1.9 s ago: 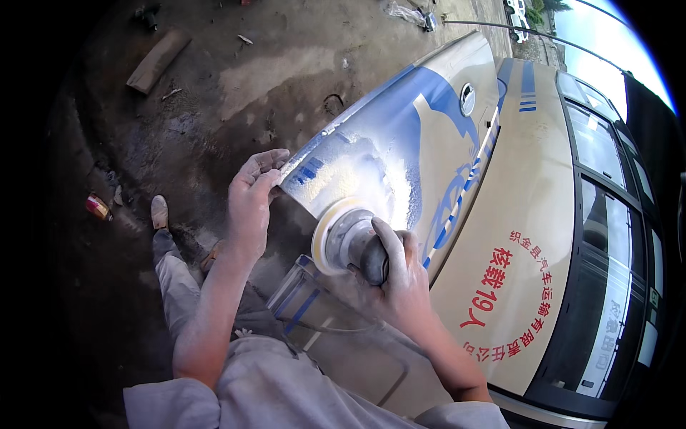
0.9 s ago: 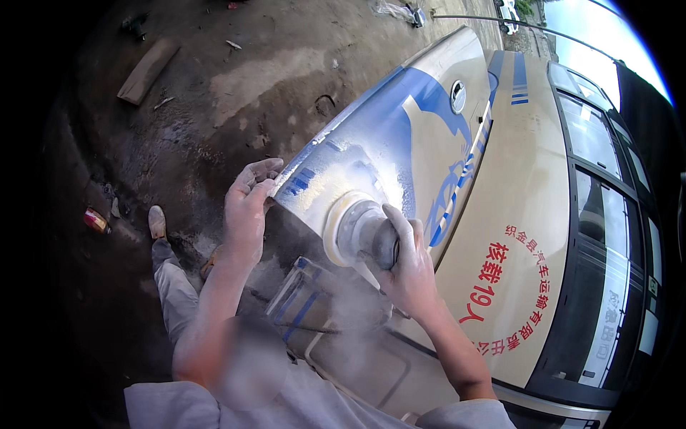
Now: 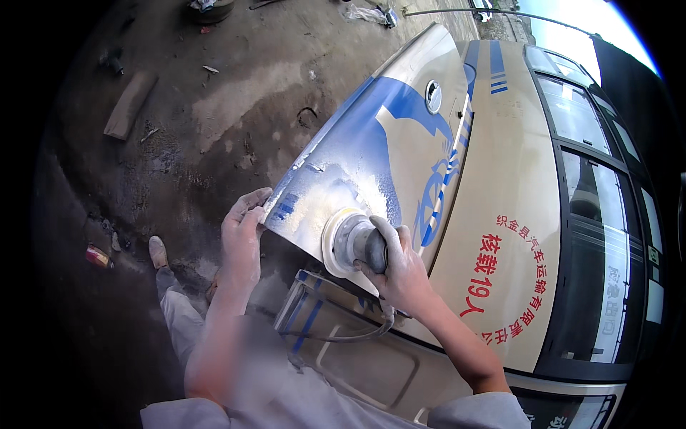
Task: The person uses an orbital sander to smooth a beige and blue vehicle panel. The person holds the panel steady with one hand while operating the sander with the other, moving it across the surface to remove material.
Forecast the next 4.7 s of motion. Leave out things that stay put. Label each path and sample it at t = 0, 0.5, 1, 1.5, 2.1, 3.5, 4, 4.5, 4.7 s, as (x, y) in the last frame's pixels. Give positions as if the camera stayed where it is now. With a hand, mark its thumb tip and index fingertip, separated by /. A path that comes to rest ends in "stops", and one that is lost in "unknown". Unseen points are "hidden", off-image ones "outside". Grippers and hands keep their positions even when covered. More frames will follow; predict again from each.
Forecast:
grey orbital sander with yellow pad: (357, 243) (348, 231) (342, 205) (337, 214) (374, 183) (416, 332) stops
left hand: (260, 208)/(269, 191) (263, 208)/(272, 192) (265, 209)/(273, 192) (261, 210)/(271, 192) (252, 224)/(254, 193) (370, 284)/(383, 230) (362, 253)/(383, 197) (374, 305)/(395, 259) (366, 302)/(392, 257)
right hand: (361, 266)/(375, 215) (352, 256)/(367, 203) (348, 231)/(362, 174) (346, 241)/(355, 182) (366, 217)/(438, 156) (404, 351)/(432, 333) (406, 350)/(430, 332) (412, 348)/(435, 331) (409, 346)/(433, 330)

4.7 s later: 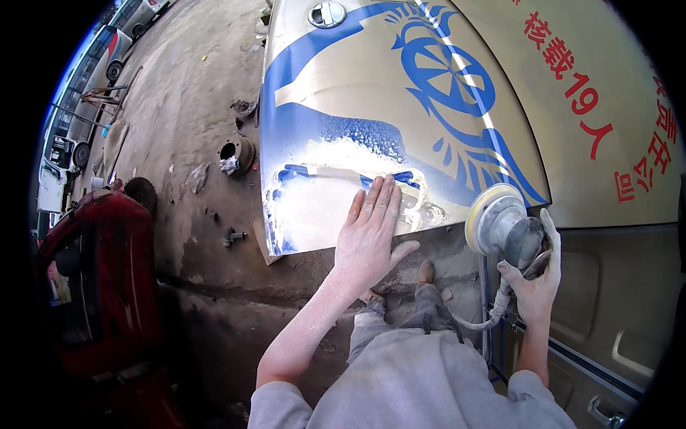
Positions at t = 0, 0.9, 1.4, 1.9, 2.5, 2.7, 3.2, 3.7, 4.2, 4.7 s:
grey orbital sander with yellow pad: (506, 231) (456, 227) (371, 225) (355, 223) (336, 224) (354, 232) (346, 217) (360, 231) (321, 216) (323, 241)
left hand: (416, 241)/(394, 184) (371, 296)/(360, 238) (391, 223)/(385, 178) (373, 229)/(381, 184) (343, 231)/(360, 197) (365, 238)/(382, 202) (354, 218)/(371, 190) (372, 234)/(395, 216) (318, 223)/(342, 210) (307, 245)/(332, 237)
right hand: (497, 264)/(543, 214) (453, 274)/(487, 200) (397, 258)/(405, 193) (388, 263)/(390, 208) (352, 279)/(369, 232) (363, 271)/(389, 228) (360, 262)/(384, 221) (361, 264)/(392, 226) (310, 265)/(349, 227) (288, 265)/(328, 243)

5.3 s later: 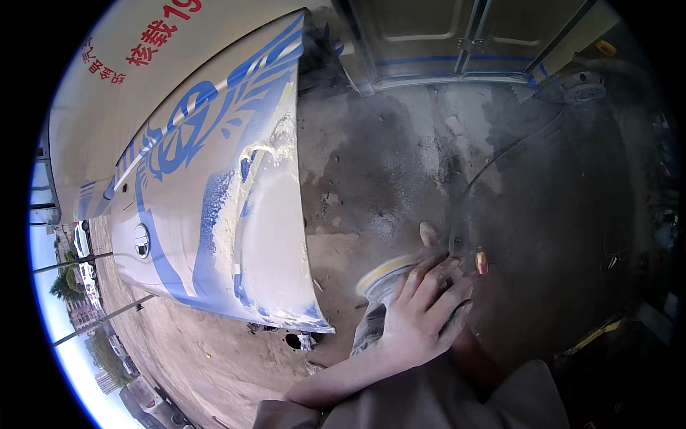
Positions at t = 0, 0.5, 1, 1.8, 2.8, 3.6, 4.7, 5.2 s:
grey orbital sander with yellow pad: (402, 287) (421, 267) (399, 237) (336, 235) (318, 230) (276, 246) (297, 293) (283, 246)
left hand: (459, 304)/(465, 273) (433, 291)/(432, 289) (431, 287)/(407, 263) (418, 287)/(366, 260) (459, 286)/(378, 233) (257, 309)/(262, 284) (267, 312)/(268, 292) (270, 305)/(274, 279)
right hand: (428, 283)/(429, 264) (426, 253)/(436, 251) (438, 250)/(424, 217) (369, 200)/(357, 203) (341, 280)/(305, 161) (295, 269)/(253, 201) (336, 331)/(270, 261) (306, 274)/(257, 204)

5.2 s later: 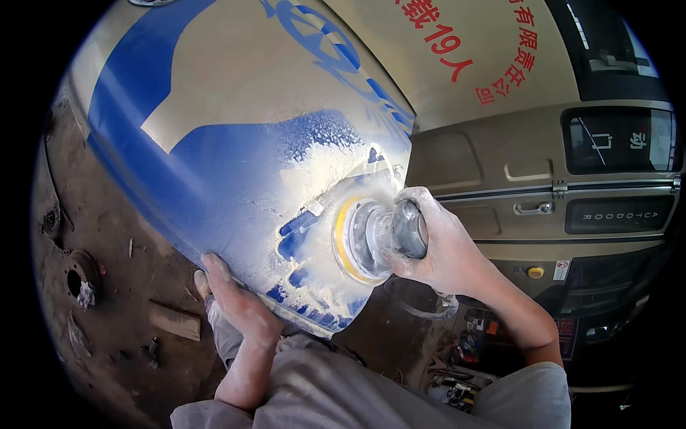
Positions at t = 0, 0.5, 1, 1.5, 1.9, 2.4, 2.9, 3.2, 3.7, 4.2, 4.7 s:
grey orbital sander with yellow pad: (376, 237) (368, 270) (380, 265) (362, 245) (361, 270) (368, 253) (385, 271) (398, 257) (391, 216) (371, 271) (389, 210)
left hand: (208, 261)/(216, 232) (221, 262)/(218, 237) (220, 269)/(210, 240) (229, 271)/(214, 248) (206, 261)/(219, 231) (218, 270)/(208, 240) (206, 266)/(213, 236) (204, 268)/(216, 236) (199, 272)/(213, 239) (205, 270)/(217, 240) (209, 267)/(223, 238)
right hand: (387, 269)/(399, 201) (380, 309)/(382, 234) (391, 294)/(395, 232) (372, 284)/(379, 209) (375, 309)/(374, 230) (380, 291)/(385, 218) (397, 298)/(402, 235) (403, 279)/(413, 226) (397, 238)/(410, 191) (386, 308)/(387, 243) (395, 237)/(408, 185)

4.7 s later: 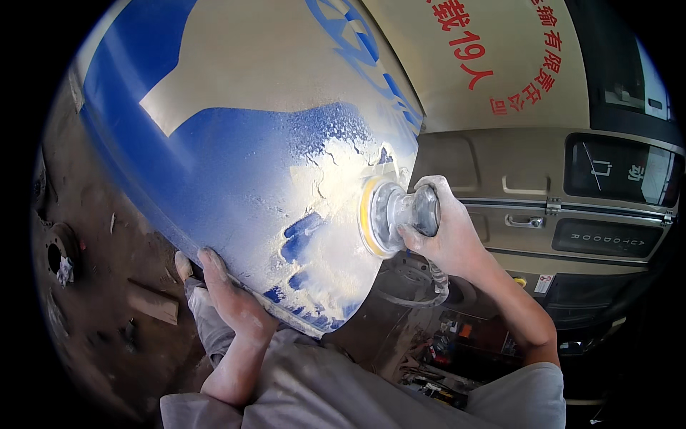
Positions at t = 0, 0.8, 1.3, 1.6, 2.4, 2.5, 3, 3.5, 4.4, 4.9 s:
grey orbital sander with yellow pad: (397, 214) (382, 266) (362, 271) (378, 258) (382, 273) (364, 295) (368, 251) (388, 214) (458, 247) (458, 284)
left hand: (203, 256)/(219, 226) (200, 253)/(215, 222) (207, 260)/(212, 230) (205, 252)/(216, 225) (205, 246)/(224, 217) (205, 252)/(217, 219) (192, 249)/(212, 212) (191, 246)/(209, 209) (325, 294)/(322, 230) (394, 233)/(395, 174)
right hand: (400, 243)/(418, 192) (388, 296)/(401, 234) (378, 299)/(389, 233) (385, 290)/(397, 225) (388, 302)/(402, 245) (380, 332)/(384, 274) (376, 282)/(392, 215) (394, 236)/(415, 188) (439, 274)/(484, 231) (461, 310)/(468, 273)

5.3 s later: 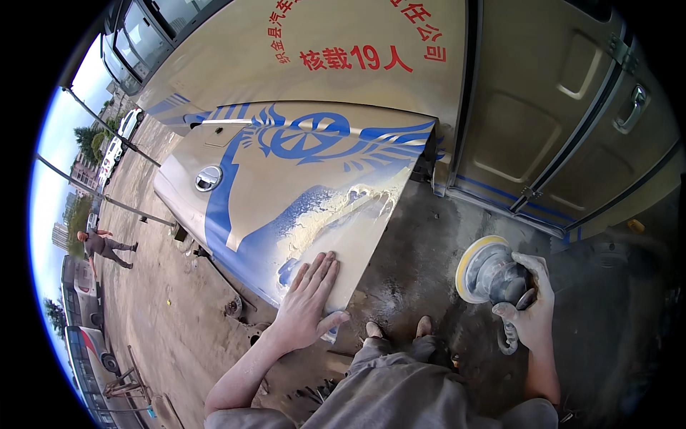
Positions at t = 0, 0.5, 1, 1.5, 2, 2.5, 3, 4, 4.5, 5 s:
grey orbital sander with yellow pad: (494, 273) (472, 268) (456, 236) (454, 222) (457, 234) (443, 246) (431, 249) (418, 200) (429, 217) (339, 270)
right hand: (490, 312)/(516, 258) (475, 290)/(493, 239) (475, 253)/(477, 211) (469, 236)/(470, 194) (471, 252)/(477, 205) (456, 279)/(475, 211) (436, 298)/(460, 222) (451, 214)/(435, 151) (461, 233)/(448, 173) (354, 261)/(350, 224)

